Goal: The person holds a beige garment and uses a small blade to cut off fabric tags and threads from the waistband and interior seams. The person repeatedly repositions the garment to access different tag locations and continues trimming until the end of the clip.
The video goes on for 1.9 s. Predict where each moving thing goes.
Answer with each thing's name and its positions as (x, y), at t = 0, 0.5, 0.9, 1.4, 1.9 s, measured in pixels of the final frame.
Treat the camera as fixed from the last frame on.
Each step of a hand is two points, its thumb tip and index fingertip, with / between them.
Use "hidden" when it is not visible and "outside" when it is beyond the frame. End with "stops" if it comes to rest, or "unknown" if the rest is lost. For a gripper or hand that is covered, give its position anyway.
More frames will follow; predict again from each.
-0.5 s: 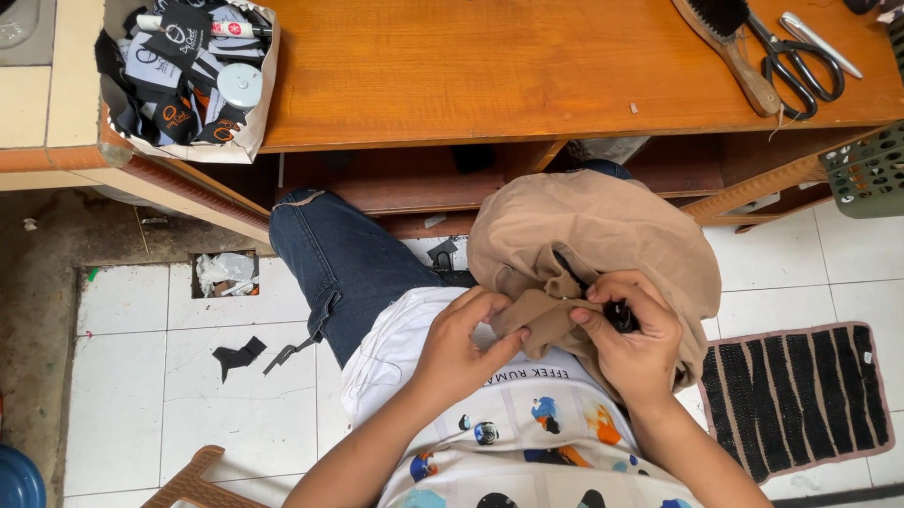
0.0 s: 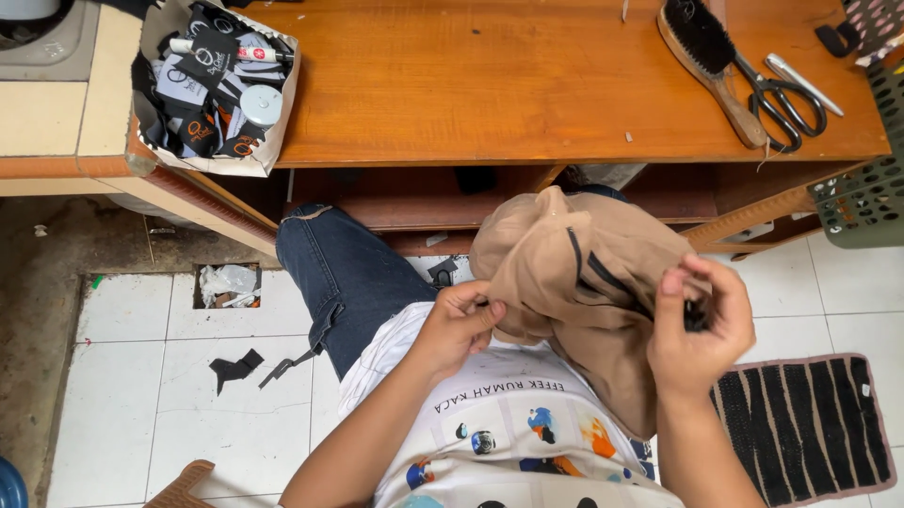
beige garment: (586, 282) (565, 288) (569, 281) (571, 279) (652, 187)
small black thread snipper blade: (695, 313) (721, 336) (670, 241) hidden hidden
left hand: (505, 308)/(512, 294) (385, 228)/(393, 214) (502, 299)/(501, 267) (463, 267)/(460, 246) (336, 39)/outside
right hand: (673, 275)/(687, 262) (667, 304)/(674, 303) (641, 221)/(641, 229) (569, 363)/(635, 359) outside

